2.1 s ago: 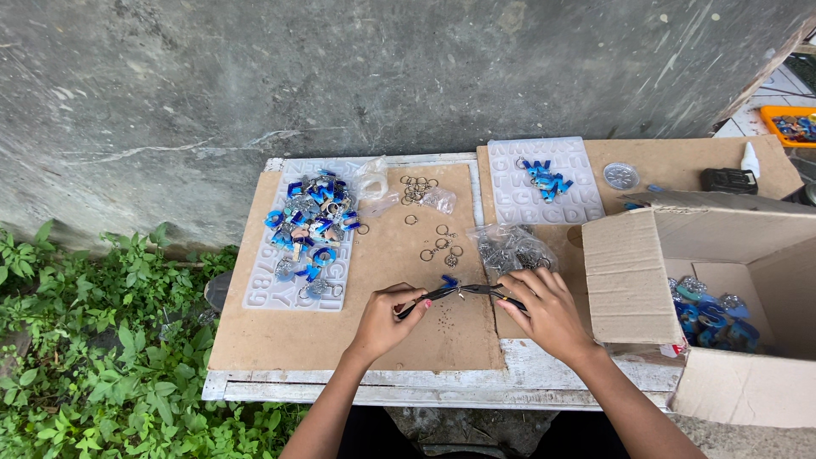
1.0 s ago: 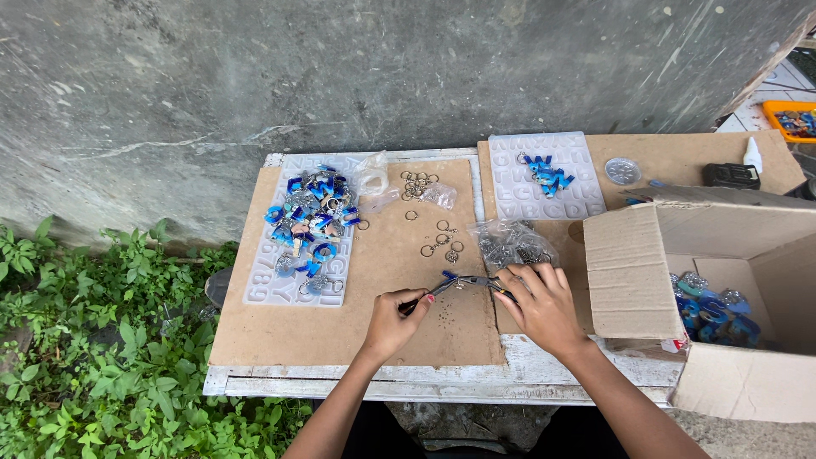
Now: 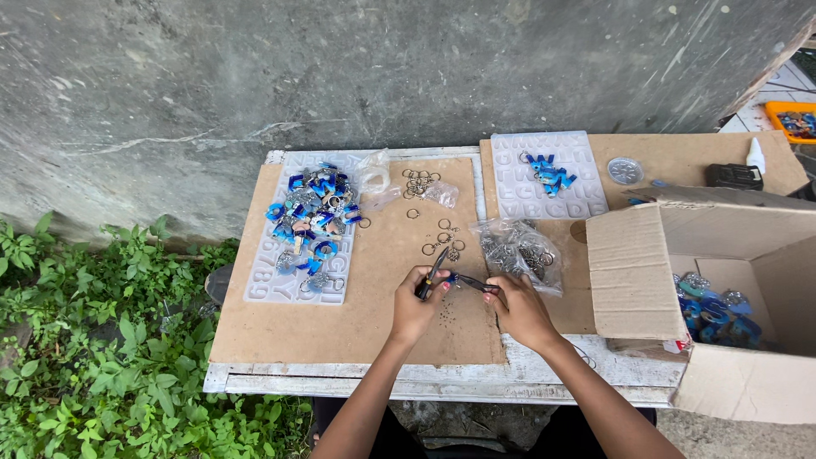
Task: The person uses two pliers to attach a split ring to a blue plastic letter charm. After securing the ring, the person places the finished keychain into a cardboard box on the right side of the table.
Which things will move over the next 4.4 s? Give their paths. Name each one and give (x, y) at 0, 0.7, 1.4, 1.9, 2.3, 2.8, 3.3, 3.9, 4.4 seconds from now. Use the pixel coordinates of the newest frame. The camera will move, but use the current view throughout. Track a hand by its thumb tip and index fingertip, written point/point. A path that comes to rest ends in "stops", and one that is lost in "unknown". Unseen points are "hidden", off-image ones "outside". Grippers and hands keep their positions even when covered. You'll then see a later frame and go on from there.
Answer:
black pliers with yellow trim: (431, 275) (437, 274) (432, 276) (428, 274) (429, 276) (427, 282) (429, 291) stops
black needle-nose pliers: (485, 287) (485, 299) (490, 297) (486, 295) (487, 295) (493, 295) (503, 294) stops
small silver charm with ring: (454, 286) (454, 296) (449, 293) (448, 294) (451, 295) (453, 293) (468, 294) stops
left hand: (448, 284)/(442, 275) (456, 281)/(449, 272) (450, 283)/(444, 272) (449, 285)/(440, 273) (451, 286)/(442, 274) (437, 286)/(441, 281) (430, 289)/(425, 291) (433, 293)/(430, 295) (437, 294)/(435, 305)
right hand: (487, 295)/(488, 287) (492, 321)/(489, 298) (505, 314)/(490, 288) (489, 303)/(488, 289) (489, 300)/(490, 289) (497, 302)/(493, 291) (510, 301)/(505, 290) stops

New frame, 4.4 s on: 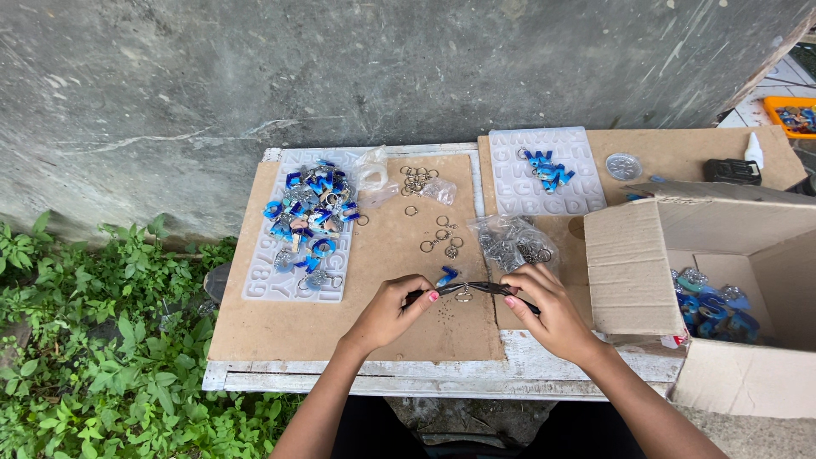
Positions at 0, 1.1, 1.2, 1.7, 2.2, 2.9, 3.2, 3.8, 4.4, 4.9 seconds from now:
black pliers with yellow trim: (431, 293) (430, 299) (430, 300) (428, 299) (428, 299) (429, 300) (425, 288) (425, 294) (426, 297) (426, 311)
left hand: (435, 292)/(433, 302) (435, 294)/(432, 309) (434, 295)/(431, 312) (433, 295)/(429, 309) (432, 299)/(429, 307) (430, 297)/(427, 310) (429, 283)/(424, 301) (428, 292)/(423, 316) (430, 295)/(424, 315) (428, 294)/(436, 321)
right hand: (508, 295)/(499, 284) (515, 299)/(510, 281) (514, 299)/(511, 279) (516, 299)/(509, 277) (517, 306)/(506, 282) (507, 303)/(510, 288) (500, 283)/(501, 278) (492, 287)/(496, 278) (495, 290)/(498, 284) (492, 299)/(495, 295)

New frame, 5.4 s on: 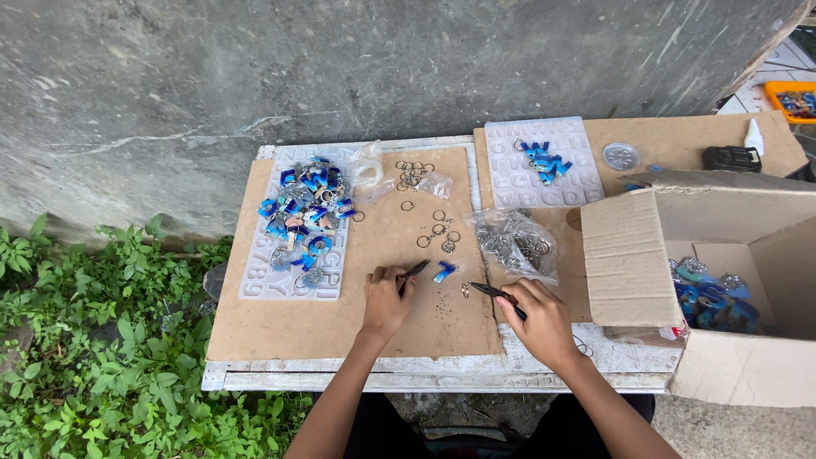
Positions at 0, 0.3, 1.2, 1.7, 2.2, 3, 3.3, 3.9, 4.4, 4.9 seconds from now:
black pliers with yellow trim: (405, 277) (409, 279) (392, 281) (392, 281) (392, 281) (392, 281) (408, 280) (405, 285) (423, 275) (429, 296)
blue letter charm: (444, 270) (444, 270) (452, 275) (455, 284) (456, 288) (467, 293) stops
left hand: (411, 280)/(403, 276) (416, 283)/(408, 269) (454, 280)/(460, 264) (457, 290)/(468, 276) (457, 292)/(469, 281) (460, 306)/(461, 269) (421, 293)/(408, 271) (407, 288)/(397, 291) (413, 265)/(422, 296) (429, 293)/(428, 313)
right hand: (501, 296)/(502, 294) (507, 301)/(507, 297) (508, 301)/(499, 307) (498, 304)/(495, 318) (498, 304)/(497, 318) (504, 296)/(505, 294) (505, 296)/(506, 293) stops

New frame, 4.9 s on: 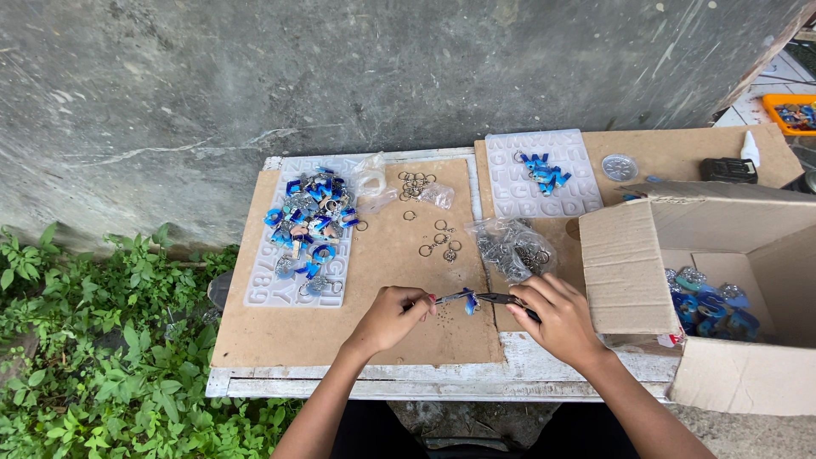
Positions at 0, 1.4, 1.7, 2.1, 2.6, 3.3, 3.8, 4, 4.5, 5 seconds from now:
black needle-nose pliers: (510, 301) (511, 300) (510, 298) (512, 295) (514, 290) (514, 290) (515, 289) (516, 288) (513, 285) (508, 284)
blue letter charm: (471, 301) (471, 301) (471, 301) (473, 295) (475, 289) (475, 290) (476, 289) (477, 287) (472, 282) (468, 281)
left hand: (431, 298)/(429, 318) (437, 298)/(432, 321) (437, 298)/(432, 321) (439, 297)/(435, 320) (441, 297)/(448, 306) (437, 296)/(442, 319) (440, 298)/(447, 320) (445, 297)/(445, 322) (441, 299)/(452, 309) (440, 298)/(446, 303)
right hand: (510, 302)/(509, 294) (509, 299)/(507, 294) (509, 298)/(507, 292) (511, 295)/(509, 290) (511, 290)/(511, 286) (512, 290)/(512, 285) (512, 290)/(513, 285) (513, 289)/(514, 284) (514, 288)/(515, 279) (509, 288)/(514, 276)

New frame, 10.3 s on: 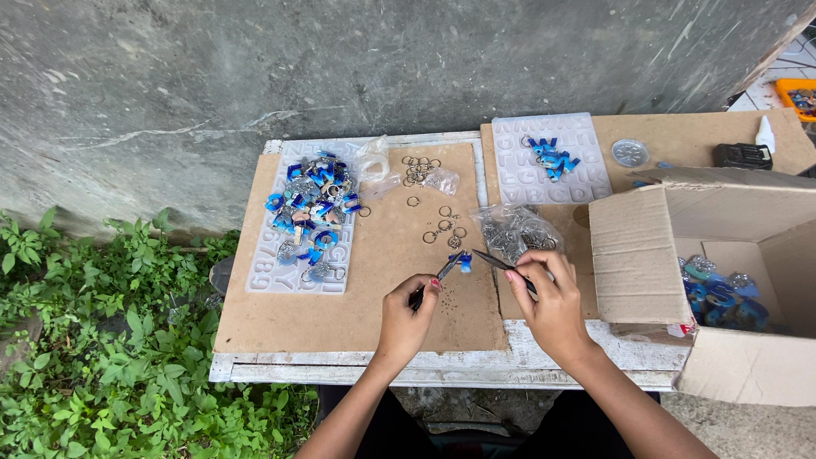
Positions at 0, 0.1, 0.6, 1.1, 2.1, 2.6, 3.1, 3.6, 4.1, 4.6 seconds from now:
right hand: (511, 270)/(517, 279) (507, 273)/(512, 282) (508, 266)/(509, 289) (501, 280)/(506, 301) (523, 267)/(521, 286) (507, 290)/(518, 292) (505, 287)/(516, 288) stops

